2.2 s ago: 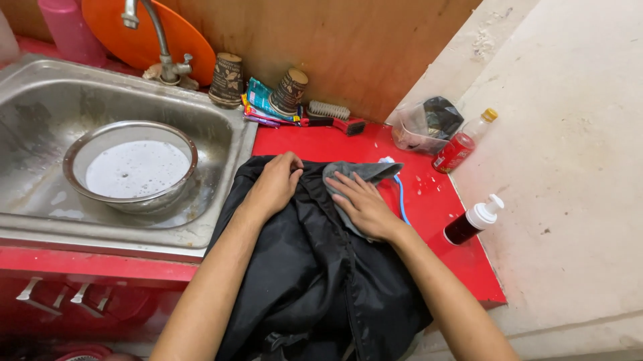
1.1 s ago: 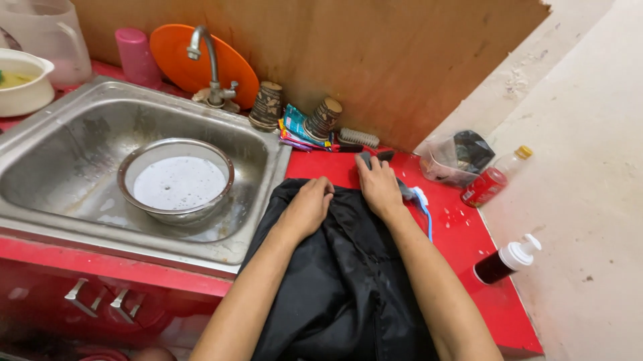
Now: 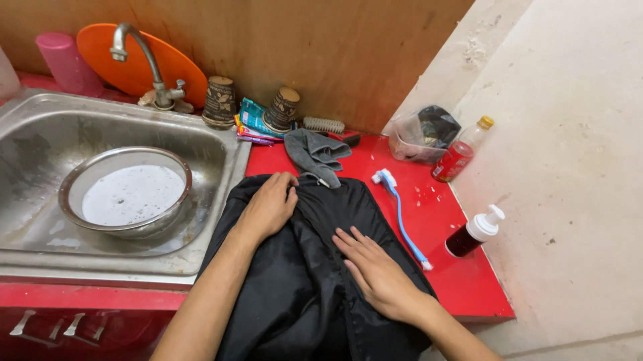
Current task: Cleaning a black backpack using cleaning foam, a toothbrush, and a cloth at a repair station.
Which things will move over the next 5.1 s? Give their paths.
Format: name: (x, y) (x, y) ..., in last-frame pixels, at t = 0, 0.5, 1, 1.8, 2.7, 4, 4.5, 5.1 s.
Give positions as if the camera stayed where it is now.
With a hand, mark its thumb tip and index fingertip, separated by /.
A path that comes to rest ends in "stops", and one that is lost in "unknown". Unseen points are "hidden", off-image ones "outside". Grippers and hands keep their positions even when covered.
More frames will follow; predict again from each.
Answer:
black backpack: (306, 281) (324, 282) stops
left hand: (294, 190)/(294, 187) (340, 215)/(347, 202) (325, 300)/(333, 282) (331, 315)/(344, 295) (333, 310)/(344, 290) (320, 264)/(325, 271) (317, 260)/(322, 256) (319, 263)/(328, 266)
right hand: (347, 265)/(333, 240) (348, 345)/(349, 300) (351, 249)/(340, 225) (344, 233)/(338, 212) (339, 266)/(338, 263) (452, 172)/(426, 176) (437, 175)/(419, 163) (360, 212)/(357, 199)

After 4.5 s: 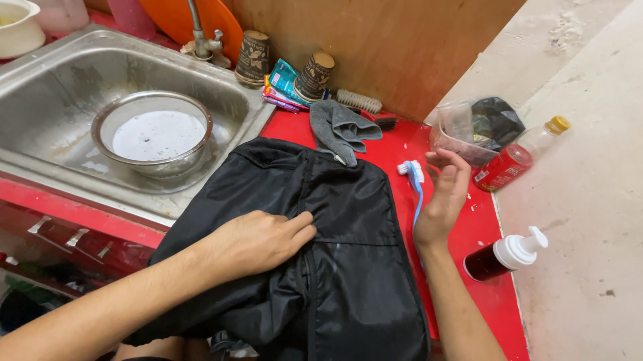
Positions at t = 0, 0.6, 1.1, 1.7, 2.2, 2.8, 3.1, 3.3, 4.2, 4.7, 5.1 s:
black backpack: (296, 256) (296, 256) (296, 256) (296, 256) (296, 256) (296, 256) (301, 251) (302, 251) (298, 252) (309, 246) (305, 242)
left hand: (293, 232)/(302, 231) (292, 235)/(302, 242) (297, 231)/(301, 236) (278, 230)/(290, 230) outside (313, 264)/(309, 252) (314, 192)/(318, 188) (307, 201)/(316, 200) (317, 136)/(323, 134) (346, 131)/(343, 115) (366, 136)/(357, 131)
right hand: (454, 166)/(439, 150) (357, 193)/(357, 179) (350, 197)/(348, 186) (335, 211)/(337, 199) (364, 182)/(356, 183) (367, 191)/(370, 178) (366, 194)/(372, 176) (364, 197)/(371, 179) (372, 184)/(378, 165) (391, 172)/(397, 158) (399, 168)/(406, 145)

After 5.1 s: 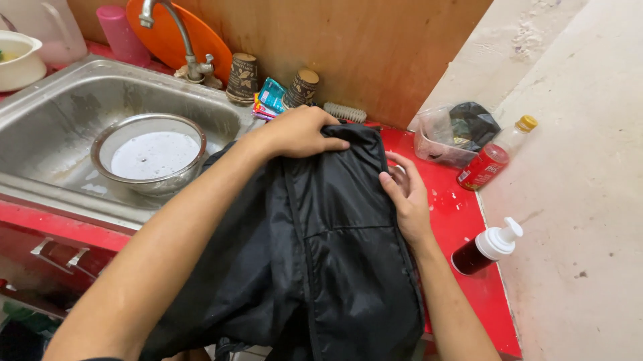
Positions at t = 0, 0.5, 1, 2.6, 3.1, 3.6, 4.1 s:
black backpack: (296, 246) (127, 255) (138, 301) (343, 258) (315, 228) (290, 232) (281, 250)
blue and white toothbrush: (390, 186) (390, 186) (390, 186) (390, 186) (390, 186) (390, 186) (407, 211)
left hand: (348, 144)/(341, 140) (190, 74)/(186, 85) (86, 99)/(114, 116) unknown
right hand: (382, 172)/(387, 151) (363, 318)/(342, 280) (456, 157)/(445, 152) (349, 191)/(345, 170) (382, 197)/(369, 177) (347, 226)/(335, 193) (410, 218)/(418, 226)

